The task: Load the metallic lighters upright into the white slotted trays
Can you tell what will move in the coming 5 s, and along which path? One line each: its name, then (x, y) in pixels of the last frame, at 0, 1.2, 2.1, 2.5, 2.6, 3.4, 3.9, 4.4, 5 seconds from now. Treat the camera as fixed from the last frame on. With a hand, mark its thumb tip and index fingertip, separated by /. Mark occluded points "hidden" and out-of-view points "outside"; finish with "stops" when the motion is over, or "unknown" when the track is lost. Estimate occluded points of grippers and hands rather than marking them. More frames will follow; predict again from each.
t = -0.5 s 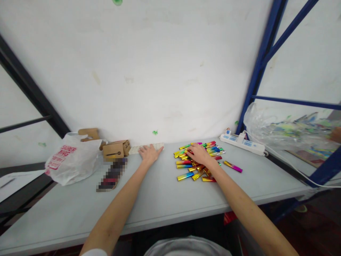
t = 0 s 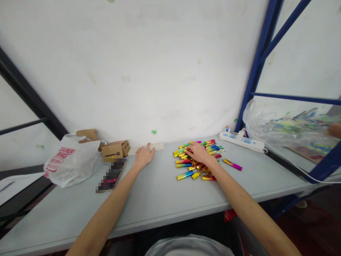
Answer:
white slotted tray: (136, 151) (166, 166) (171, 164) (169, 165) (170, 165) (171, 166) stops
red and gold metallic lighter: hidden (187, 148) (180, 144) (176, 148) (177, 149) (171, 154) (167, 152) (164, 158) (164, 157)
left hand: (153, 148)/(149, 144) (170, 173)/(168, 158) (175, 176)/(172, 160) (167, 178)/(166, 163) (167, 177)/(166, 164) stops
right hand: (185, 151)/(187, 151) (186, 147)/(185, 146) (177, 139)/(176, 142) (169, 143)/(174, 152) (170, 146)/(176, 154) (167, 153)/(172, 157) (165, 152)/(167, 155) (160, 160)/(165, 159) (181, 143)/(183, 147)

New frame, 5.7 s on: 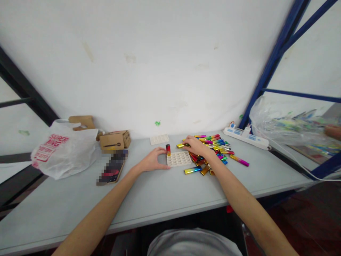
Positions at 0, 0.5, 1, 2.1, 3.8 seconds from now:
green and gold metallic lighter: (183, 145) (184, 138) (181, 141) (173, 151) (168, 152)
right hand: (183, 147)/(182, 146) (179, 137)/(180, 139) (178, 136)/(179, 144) (170, 148)/(176, 153) (182, 145)/(181, 144)

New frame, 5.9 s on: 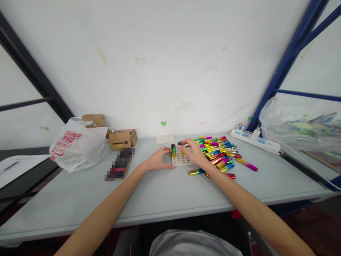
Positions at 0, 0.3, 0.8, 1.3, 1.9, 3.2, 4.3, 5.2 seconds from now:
gold metallic lighter: (181, 149) (177, 151) (174, 154) (174, 155) (174, 155) (174, 155) (174, 155) hidden
blue and gold metallic lighter: (197, 171) (197, 171) (197, 171) (197, 171) (198, 171) (185, 146) (184, 148) (175, 157)
right hand: (179, 146)/(180, 145) (177, 148)/(179, 150) (173, 153)/(177, 153) (181, 144)/(182, 146) (201, 173)/(197, 168) (182, 141)/(181, 147) (183, 144)/(180, 151) (173, 157)/(175, 155)

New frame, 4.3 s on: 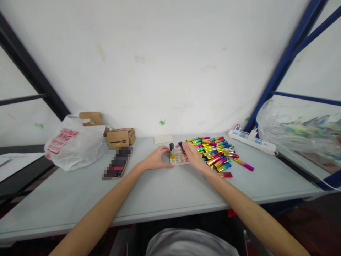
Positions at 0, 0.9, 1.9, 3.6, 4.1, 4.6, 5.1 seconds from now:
blue and gold metallic lighter: (182, 148) (173, 156) stops
magenta and gold metallic lighter: (204, 137) (204, 137) (204, 137) hidden (183, 148) (177, 156) (173, 158)
right hand: (181, 143)/(178, 150) (171, 156)/(173, 154) (205, 139)/(203, 138) unknown

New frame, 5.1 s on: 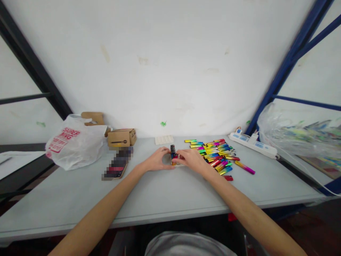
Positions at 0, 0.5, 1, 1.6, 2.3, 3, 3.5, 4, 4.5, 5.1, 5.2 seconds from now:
blue and gold metallic lighter: (197, 144) (197, 144) (197, 144) (194, 142) (193, 147) (183, 150) (178, 152) (176, 149) stops
right hand: (173, 161)/(177, 159) (197, 139)/(194, 137) (199, 143)/(198, 142) (193, 135)/(194, 141) (185, 143)/(190, 152) (180, 148)/(183, 153) (176, 155)/(178, 154) (193, 142)/(190, 139) (193, 137)/(192, 134) (187, 140)/(188, 146) (186, 141)/(190, 150)

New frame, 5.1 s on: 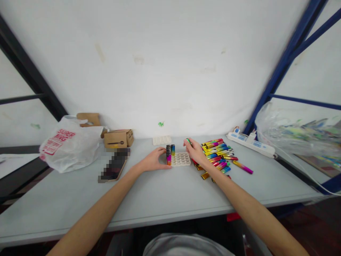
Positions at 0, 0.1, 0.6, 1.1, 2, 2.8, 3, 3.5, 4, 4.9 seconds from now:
green and gold metallic lighter: (189, 143) (189, 145) (186, 146) (176, 151) (174, 152) stops
magenta and gold metallic lighter: hidden hidden hidden hidden hidden hidden hidden (200, 147) (194, 141) (189, 144)
right hand: (184, 140)/(185, 146) (183, 141)/(188, 150) (181, 144)/(185, 150) (177, 147)/(181, 154) (174, 153)/(176, 153) (196, 146)/(195, 146) (196, 147)/(194, 146) (198, 150)/(197, 151) (196, 143)/(196, 140) (183, 142)/(187, 150)

